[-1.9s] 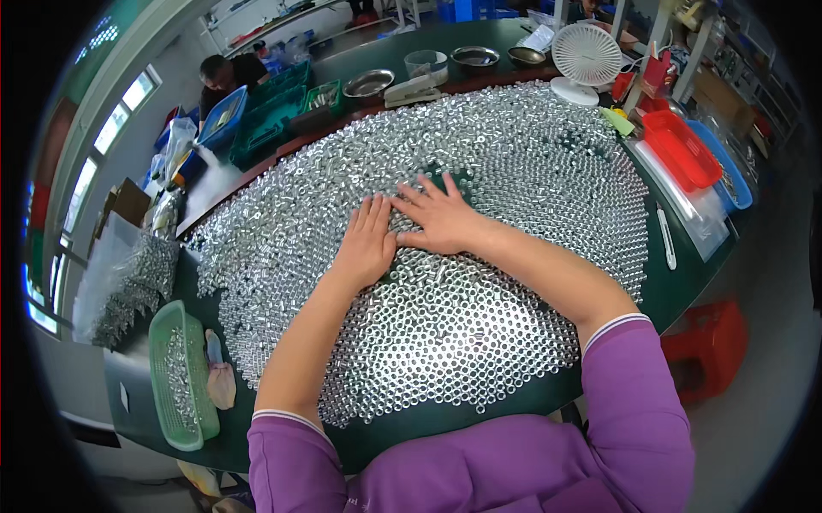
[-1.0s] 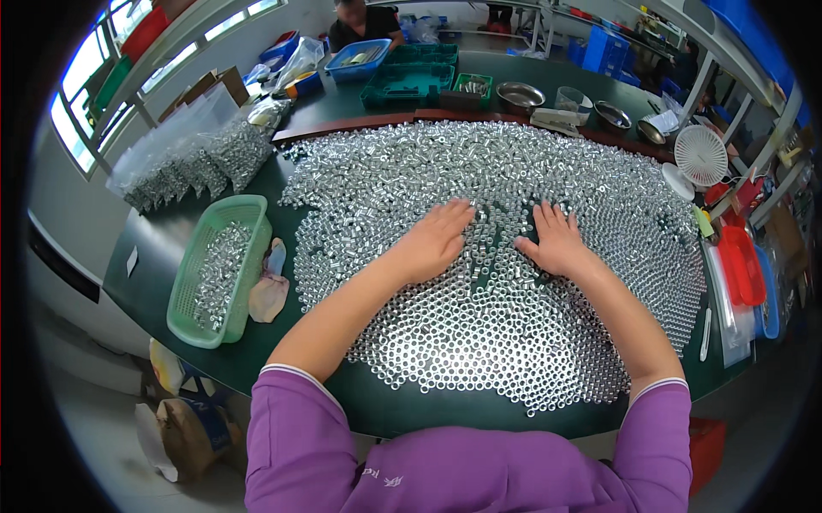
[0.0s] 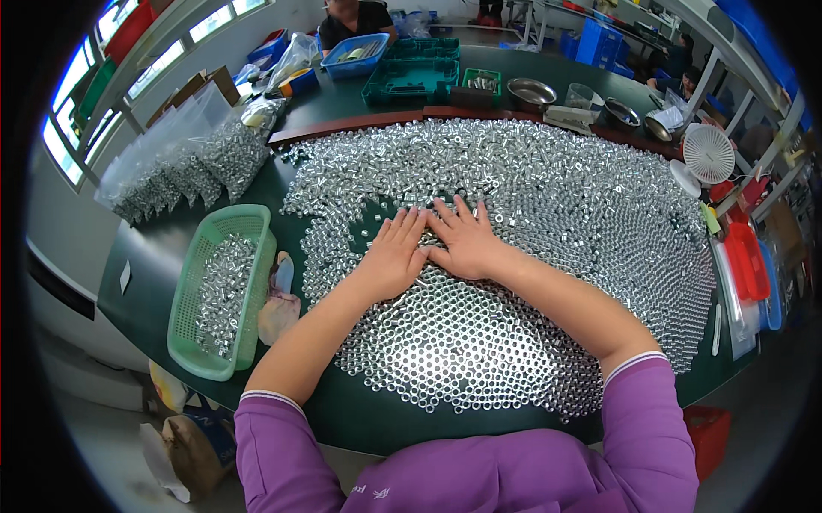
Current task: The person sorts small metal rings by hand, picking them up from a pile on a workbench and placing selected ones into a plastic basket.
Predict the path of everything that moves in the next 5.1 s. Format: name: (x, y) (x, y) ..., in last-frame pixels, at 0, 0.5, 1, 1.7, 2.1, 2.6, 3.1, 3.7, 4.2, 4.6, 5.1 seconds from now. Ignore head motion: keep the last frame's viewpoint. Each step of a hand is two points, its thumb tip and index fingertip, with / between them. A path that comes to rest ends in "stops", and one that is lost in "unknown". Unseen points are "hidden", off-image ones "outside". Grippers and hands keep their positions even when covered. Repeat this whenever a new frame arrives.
pile of small silver metal rings: (495, 250) (501, 253) (503, 248) (518, 251) (521, 248) (521, 246) (526, 248) (532, 250) (537, 252) (552, 258) (556, 259)
left hand: (422, 251)/(420, 214) (393, 228)/(385, 197) (392, 220)/(388, 192) (424, 220)/(426, 190) (428, 221)/(425, 192) (442, 212)/(441, 182) (428, 228)/(425, 198) (451, 225)/(451, 195) (444, 241)/(444, 211) (469, 249)/(468, 217) (501, 282)/(506, 244)
right hand: (426, 250)/(428, 209) (408, 242)/(408, 201) (446, 205)/(446, 171) (423, 248)/(426, 202) (431, 241)/(436, 198) (453, 228)/(459, 185) (475, 244)/(487, 202) (459, 247)/(469, 200) unknown

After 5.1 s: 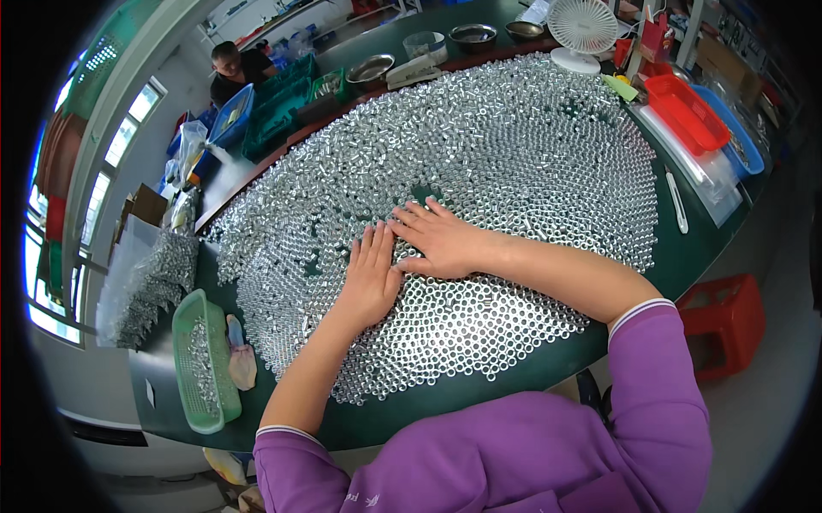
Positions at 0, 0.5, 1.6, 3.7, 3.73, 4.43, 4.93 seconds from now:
pile of small silver metal rings: (437, 215) (437, 217) (410, 236) (363, 240) stops
left hand: (391, 262)/(383, 225) (397, 260)/(388, 223) (312, 306)/(292, 283) (277, 316)/(273, 315) stops

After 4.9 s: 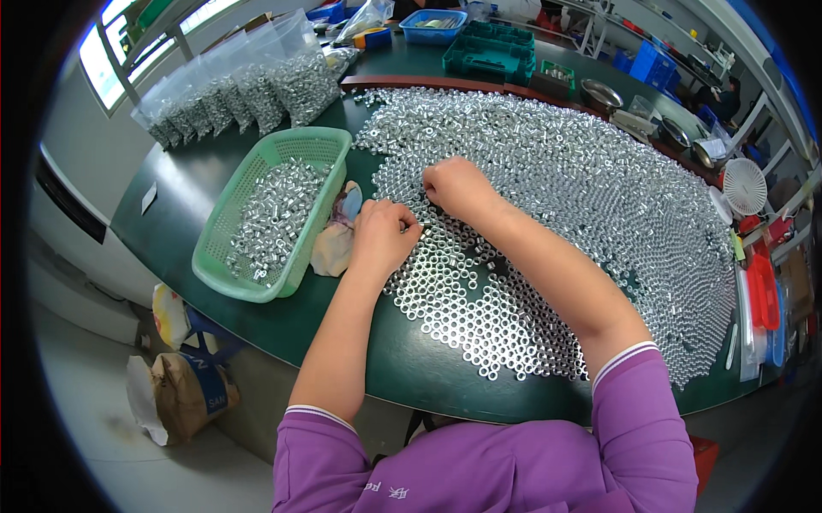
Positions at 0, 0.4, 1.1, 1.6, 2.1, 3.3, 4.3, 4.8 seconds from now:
left hand: (413, 227)/(408, 225) (400, 215)/(400, 213) (406, 216)/(402, 212) (421, 225)/(411, 222) (409, 222)/(408, 219) (410, 240)/(407, 233) (418, 220)/(417, 215) (418, 216)/(416, 213)
right hand: (432, 191)/(430, 190) (428, 181)/(429, 178) (454, 206)/(450, 203) (445, 209)/(447, 205) (426, 223)/(428, 218) (423, 229)/(423, 222) (453, 172)/(452, 170) (459, 205)/(460, 202)

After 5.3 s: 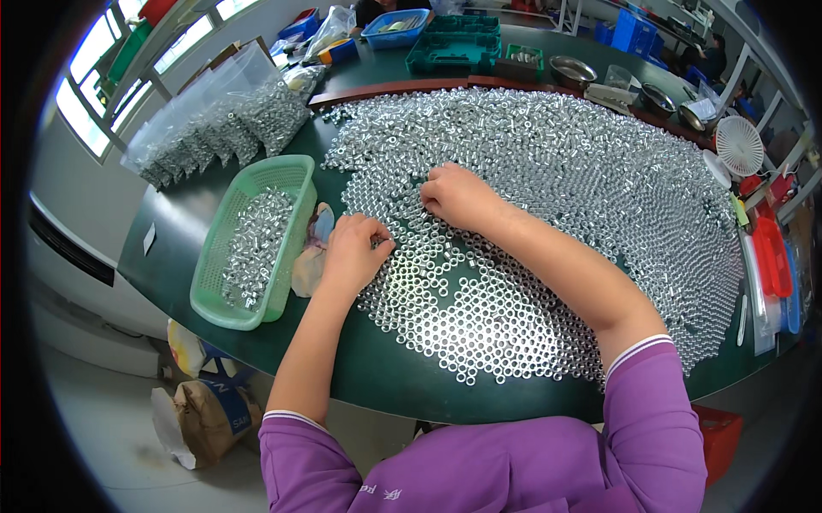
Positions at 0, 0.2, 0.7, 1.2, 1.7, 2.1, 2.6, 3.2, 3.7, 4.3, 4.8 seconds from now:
left hand: (389, 244)/(382, 240) (387, 241)/(382, 239) (387, 242)/(377, 239) (383, 244)/(382, 237) (391, 247)/(388, 242) (361, 234)/(359, 227) (380, 221)/(378, 214) (410, 175)/(403, 173) (398, 178)/(399, 176) (390, 176)/(392, 174) (414, 176)/(418, 173)
right hand: (429, 207)/(430, 201) (427, 206)/(431, 202) (428, 203)/(428, 203) (418, 172)/(418, 169) (405, 182)/(407, 178) (410, 178)/(409, 176) (423, 164)/(418, 160) (436, 166)/(432, 165) (415, 159)/(413, 158) (415, 173)/(411, 172) (464, 169)/(457, 166)

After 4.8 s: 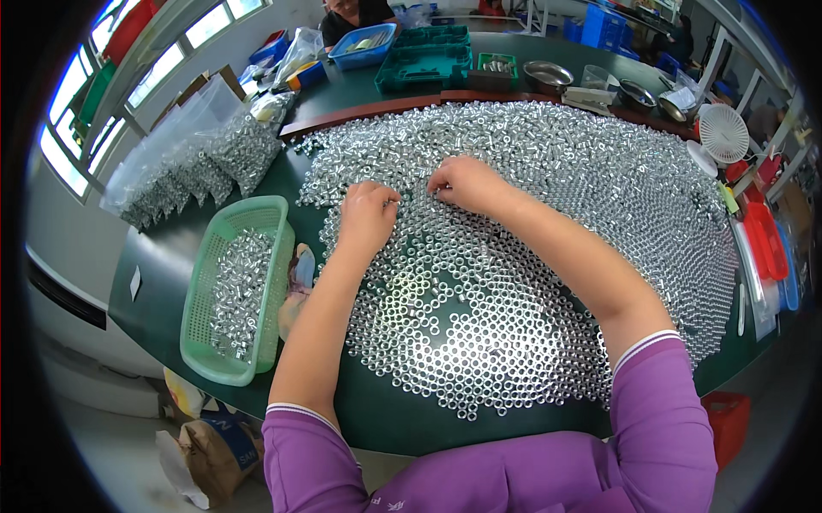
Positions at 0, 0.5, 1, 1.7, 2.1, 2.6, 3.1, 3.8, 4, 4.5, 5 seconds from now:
left hand: (391, 206)/(395, 203) (426, 212)/(423, 208) (421, 186)/(419, 177) (417, 191)/(415, 184) (443, 188)/(441, 183) (442, 191)/(437, 185) (455, 193)/(450, 189) (454, 222)/(452, 213) (454, 217)/(449, 212) (453, 222)/(447, 217) (463, 220)/(459, 213)
right hand: (443, 194)/(436, 191) (441, 187)/(437, 184) (453, 177)/(451, 174) (449, 183)/(446, 184) (467, 169)/(463, 166) (465, 183)/(464, 182) (473, 183)/(471, 180) (491, 200)/(487, 197) (490, 199)/(490, 195) (467, 185)/(464, 182) (455, 182)/(452, 180)

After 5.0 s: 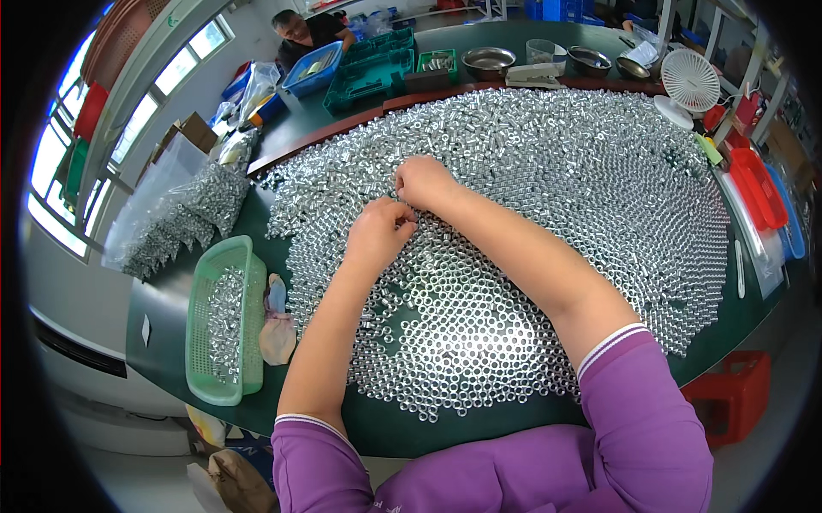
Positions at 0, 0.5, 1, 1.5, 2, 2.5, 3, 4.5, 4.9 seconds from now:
left hand: (412, 226)/(408, 220) (421, 224)/(420, 223) (429, 242)/(424, 233) (385, 313)/(384, 300) (392, 320)/(395, 311) (436, 343)/(430, 339) (445, 344)/(436, 338) (428, 364)/(426, 362) (436, 369)/(436, 358)
right hand: (405, 189)/(403, 187) (469, 197)/(466, 193) (489, 199)/(480, 192) (545, 281)/(541, 272) (498, 297)/(498, 289) (496, 296)/(496, 292) (478, 337)/(479, 333) (480, 331)/(482, 323) (473, 341)/(473, 336)

